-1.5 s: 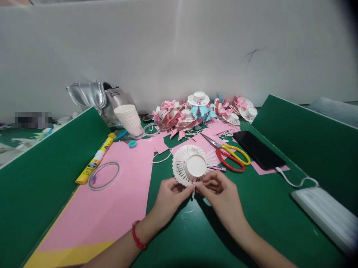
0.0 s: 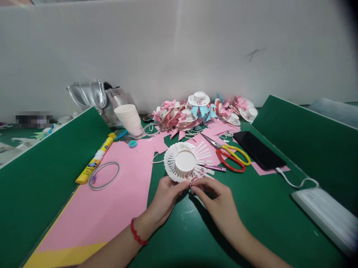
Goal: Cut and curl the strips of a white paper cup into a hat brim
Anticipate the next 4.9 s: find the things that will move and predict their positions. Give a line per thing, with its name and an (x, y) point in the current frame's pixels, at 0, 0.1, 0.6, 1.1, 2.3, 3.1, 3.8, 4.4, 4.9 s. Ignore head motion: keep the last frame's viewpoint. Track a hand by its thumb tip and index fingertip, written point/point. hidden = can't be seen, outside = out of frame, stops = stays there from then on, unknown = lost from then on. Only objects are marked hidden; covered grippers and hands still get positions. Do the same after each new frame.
white paper cup hat with cut strips: (185, 162) (185, 161) (189, 169) (190, 173) (183, 188) (188, 178) (178, 159) (179, 160) (186, 164)
left hand: (191, 181)/(190, 178) (191, 182)/(189, 181) (187, 190)/(192, 202) (179, 205)/(195, 192) (184, 199)/(179, 167) (194, 201)/(191, 191) (189, 175)/(188, 173) (189, 176)/(188, 173) (190, 181)/(191, 180)
right hand: (193, 187)/(190, 188) (193, 189)/(190, 189) (191, 193)/(193, 193) (194, 202)/(193, 200) (191, 195)/(183, 177) (192, 188)/(192, 170) (196, 183)/(193, 182) (196, 186)/(190, 188) (198, 183)/(196, 185)

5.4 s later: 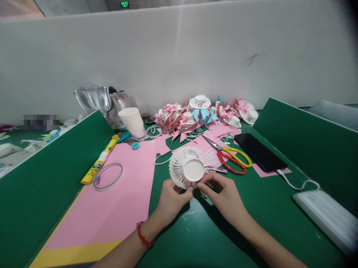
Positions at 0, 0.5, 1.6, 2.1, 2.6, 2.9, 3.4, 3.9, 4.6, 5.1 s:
white paper cup hat with cut strips: (192, 168) (192, 168) (191, 166) (194, 166) (190, 164) (191, 165) (190, 167) (186, 165) stops
left hand: (195, 187)/(195, 186) (197, 187)/(197, 188) (198, 186)/(197, 184) (196, 185)/(195, 180) (195, 183)/(193, 176) (195, 184)/(194, 179) (197, 185)/(195, 178) (194, 182)/(194, 178) (191, 179)/(191, 182) (193, 182)/(193, 176)
right hand: (198, 184)/(200, 187) (199, 183)/(200, 187) (198, 183)/(204, 182) (197, 186)/(205, 182) (200, 184)/(200, 183) (198, 186)/(203, 186) (195, 189)/(202, 188) (200, 194)/(197, 194) stops

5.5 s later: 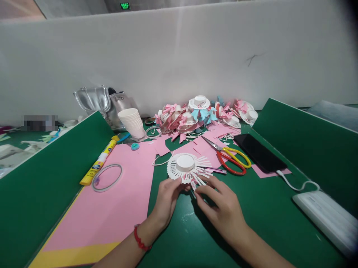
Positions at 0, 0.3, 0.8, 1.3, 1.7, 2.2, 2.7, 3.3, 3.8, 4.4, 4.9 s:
white paper cup hat with cut strips: (186, 165) (185, 164) (184, 165) (187, 167) (190, 170) (191, 170) (186, 168) stops
left hand: (184, 178)/(189, 182) (186, 178)/(190, 181) (189, 181)/(190, 183) (191, 183)/(192, 179) (193, 186)/(195, 179) (194, 188)/(195, 183) (194, 187)/(192, 178) (193, 185)/(192, 178) (194, 186)/(193, 180) (193, 185)/(192, 179) (193, 184)/(191, 177)
right hand: (199, 193)/(195, 194) (199, 193)/(195, 195) (199, 194)/(194, 195) (201, 190)/(196, 193) (200, 188)/(200, 191) (199, 186)/(202, 191) (199, 188)/(200, 188) (194, 192)/(193, 193) (197, 193)/(195, 195) (198, 193)/(196, 194) (199, 190)/(199, 191)

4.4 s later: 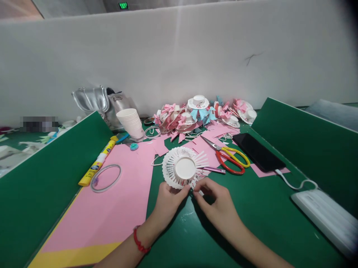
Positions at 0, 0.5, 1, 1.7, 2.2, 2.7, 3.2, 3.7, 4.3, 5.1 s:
white paper cup hat with cut strips: (184, 168) (183, 167) (193, 167) (191, 168) (187, 165) (188, 167) (188, 167) (189, 169) (182, 166) (184, 167)
left hand: (192, 185)/(191, 178) (192, 184)/(190, 177) (196, 189)/(198, 186) (195, 189)/(196, 185) (192, 184)/(189, 191) (194, 186)/(192, 192) (192, 186)/(193, 186) (195, 188)/(193, 182) (190, 182)/(187, 187) (191, 184)/(190, 179)
right hand: (197, 193)/(195, 194) (198, 190)/(198, 191) (200, 183)/(206, 184) (197, 185)/(206, 185) (200, 186)/(202, 182) (196, 185)/(193, 185) (197, 187)/(196, 182) (195, 188)/(199, 183) (201, 191)/(191, 186) (197, 193)/(194, 195)

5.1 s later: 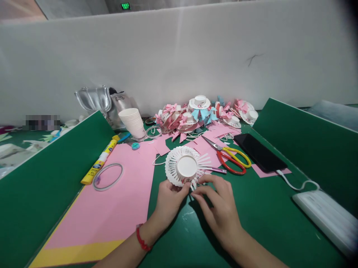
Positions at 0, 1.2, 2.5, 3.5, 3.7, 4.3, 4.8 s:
left hand: (192, 183)/(191, 178) (197, 189)/(196, 185) (193, 184)/(191, 175) (193, 186)/(193, 184) (193, 186)/(193, 185) (191, 182)/(191, 178) (192, 187)/(193, 180)
right hand: (199, 192)/(195, 194) (198, 185)/(200, 187) (200, 184)/(200, 186) (196, 190)/(204, 192) (195, 190)/(202, 192) (198, 196)/(193, 197) (200, 187)/(199, 191)

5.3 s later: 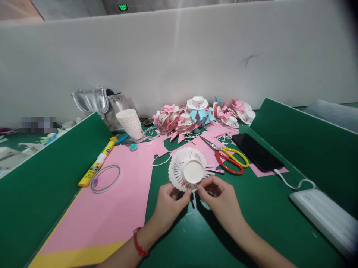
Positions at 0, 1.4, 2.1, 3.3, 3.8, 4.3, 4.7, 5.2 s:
white paper cup hat with cut strips: (191, 170) (184, 167) (188, 168) (176, 164) stops
scissors with red and yellow handles: (225, 155) (225, 155) (225, 155) (241, 180) (233, 231) (228, 229) stops
left hand: (192, 190)/(193, 187) (191, 185)/(190, 175) (191, 186)/(190, 176) (185, 179)/(183, 173) (183, 179)/(182, 175) stops
right hand: (197, 187)/(200, 191) (194, 192)/(196, 195) (200, 189)/(204, 192) (227, 183)/(225, 166) (217, 231)/(219, 247) (206, 222)/(221, 239) (205, 222)/(217, 238) (204, 224)/(217, 239)

